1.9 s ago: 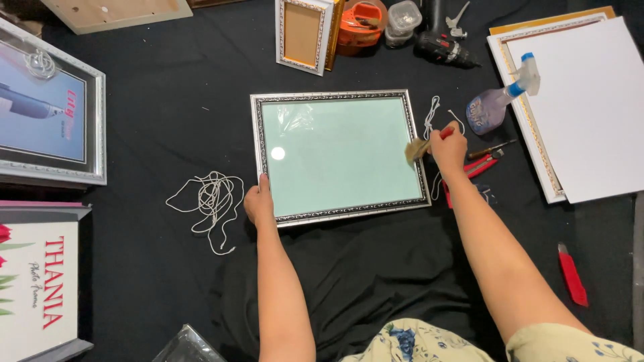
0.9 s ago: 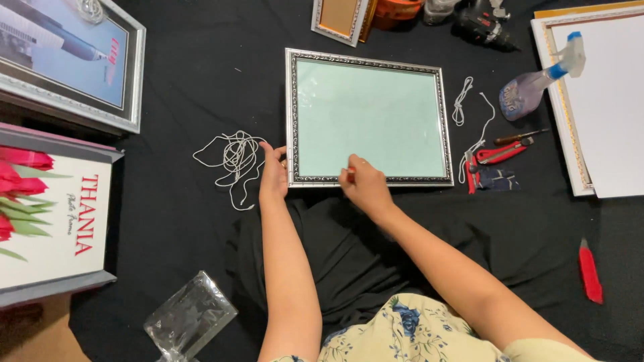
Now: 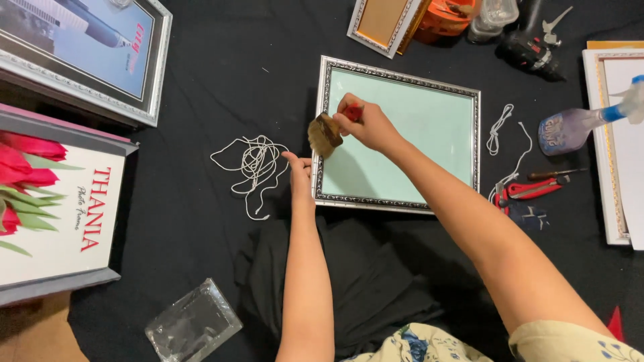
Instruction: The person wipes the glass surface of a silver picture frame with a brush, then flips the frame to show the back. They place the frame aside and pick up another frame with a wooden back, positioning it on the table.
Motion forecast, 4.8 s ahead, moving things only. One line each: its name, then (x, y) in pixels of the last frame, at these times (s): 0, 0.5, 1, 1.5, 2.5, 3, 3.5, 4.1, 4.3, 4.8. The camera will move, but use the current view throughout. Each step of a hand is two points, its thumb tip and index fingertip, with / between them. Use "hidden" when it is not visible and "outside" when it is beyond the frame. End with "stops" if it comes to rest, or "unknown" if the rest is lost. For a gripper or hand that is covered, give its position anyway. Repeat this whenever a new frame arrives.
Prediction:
silver picture frame with pale green insert: (399, 139) (398, 131) (399, 131) (400, 136) (394, 144) (394, 145) (402, 151) (397, 144) (394, 139) (388, 131)
paintbrush with red-tipped handle: (334, 126) (349, 27) (370, 38) (459, 76) (494, 187) (472, 205) (337, 198) (338, 159) (332, 122) (337, 23)
left hand: (283, 152)/(320, 164) (290, 147)/(321, 166) (293, 144)/(321, 164) (306, 149)/(309, 172) (320, 159)/(310, 163) (292, 155)/(313, 165) (277, 164)/(320, 169) (279, 160)/(317, 166) (288, 154)/(320, 166) (287, 149)/(314, 169)
right hand: (334, 118)/(339, 118) (352, 12)/(361, 20) (379, 18)/(387, 27) (474, 59)/(479, 64) (509, 180)/(512, 187) (470, 200)/(477, 204) (337, 187)/(347, 192) (342, 142)/(347, 148) (334, 103)/(340, 108) (343, 8)/(351, 22)

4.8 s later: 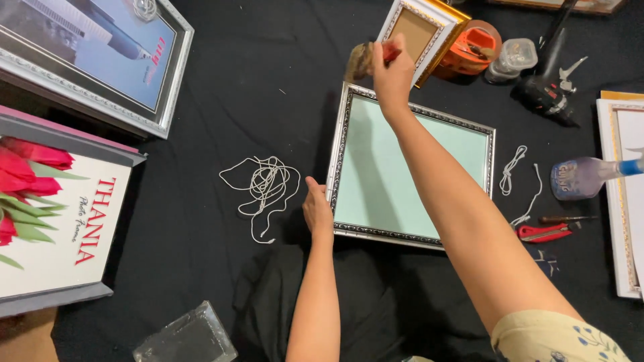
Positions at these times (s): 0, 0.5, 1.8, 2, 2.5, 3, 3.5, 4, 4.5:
silver picture frame with pale green insert: (413, 169) (415, 171) (420, 173) (420, 174) (417, 177) (420, 174) (418, 179) stops
paintbrush with red-tipped handle: (370, 57) (428, 99) (514, 165) (490, 142) (377, 87) (494, 167) (379, 159) (469, 203) (403, 206)
right hand: (378, 43)/(385, 57) (448, 83)/(451, 92) (533, 143)/(549, 134) (498, 127)/(504, 130) (392, 72)/(397, 82) (510, 156)/(513, 160) (373, 160)/(380, 161) (479, 194)/(483, 196) (397, 204)/(401, 204)

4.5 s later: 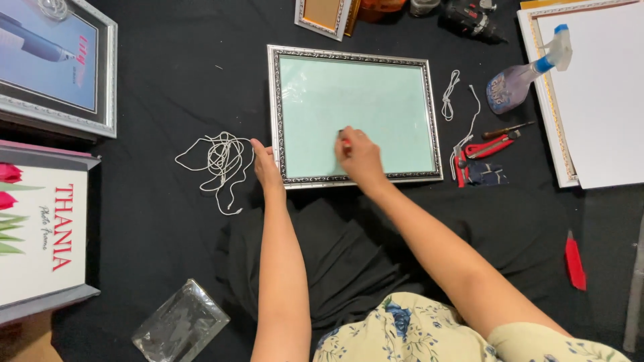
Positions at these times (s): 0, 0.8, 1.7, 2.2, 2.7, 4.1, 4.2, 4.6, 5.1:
paintbrush with red-tipped handle: (344, 143) (457, 145) (425, 62) (420, 60) (315, 55) (310, 155) (318, 156) (416, 156) (388, 136)
right hand: (338, 142)/(342, 142) (464, 135)/(469, 140) (424, 44)/(431, 48) (419, 67)/(421, 60) (316, 66)/(318, 59) (314, 155)/(313, 146) (327, 157)/(325, 147) (424, 158)/(423, 151) (385, 134)/(391, 135)

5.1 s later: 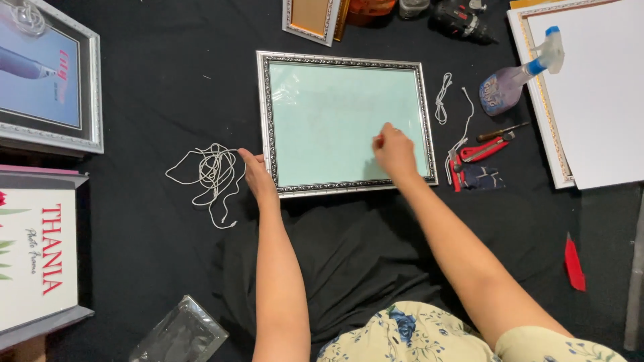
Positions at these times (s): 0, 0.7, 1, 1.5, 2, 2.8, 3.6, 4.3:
paintbrush with red-tipped handle: (380, 142) (360, 94) (430, 67) (276, 29) (433, 57) (436, 75) (406, 171) (272, 135)
right hand: (377, 139)/(384, 140) (373, 80)/(375, 81) (438, 54)/(441, 56) (287, 11)/(293, 18) (448, 38)/(454, 41) (447, 70)/(448, 71) (402, 168)/(409, 172) (282, 119)/(286, 124)

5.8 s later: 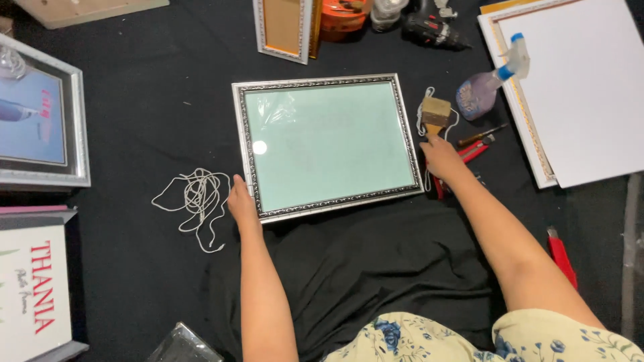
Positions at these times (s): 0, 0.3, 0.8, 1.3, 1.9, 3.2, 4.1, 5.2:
silver picture frame with pale green insert: (328, 146) (323, 147) (329, 151) (334, 147) (335, 176) (327, 159) (306, 102) (467, 180)
left hand: (237, 174)/(251, 182) (246, 180)/(248, 185) (251, 182)/(250, 189) (252, 181)/(251, 184) (243, 217)/(245, 206) (242, 193)/(220, 175) (229, 141)/(220, 138) (362, 212)/(362, 196)
right hand: (430, 161)/(421, 143) (399, 166)/(414, 154) (407, 151)/(413, 158) (414, 144)/(417, 143) (436, 177)/(431, 169) (424, 144)/(429, 132) (386, 96)/(402, 83) (569, 227)/(578, 221)

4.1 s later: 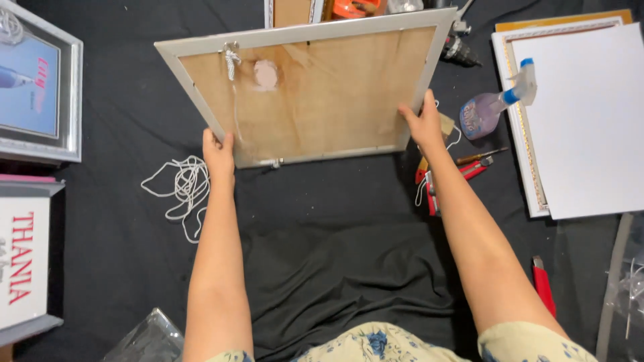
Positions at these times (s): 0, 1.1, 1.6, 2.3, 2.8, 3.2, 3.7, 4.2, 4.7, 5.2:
silver picture frame with pale green insert: (314, 99) (469, 200) (628, 199) (611, 133) (587, 126) (581, 122) (558, 120) (558, 120) hidden hidden
left hand: (231, 132)/(222, 126) (358, 225)/(361, 207) (541, 168)/(539, 142) (544, 105)/(526, 75) (517, 107)/(508, 77) (509, 175)/(509, 144) (299, 207)/(291, 187) (288, 182)/(283, 175) (93, 231)/(88, 225) outside
right hand: (396, 103)/(414, 92) (566, 260)/(575, 254) (635, 306)/(632, 304) (628, 208)/(630, 211) (609, 177)/(617, 194) (587, 194)/(598, 206) (432, 161)/(437, 146) (390, 170)/(393, 167) (315, 173)/(315, 168) (185, 204)/(184, 204)

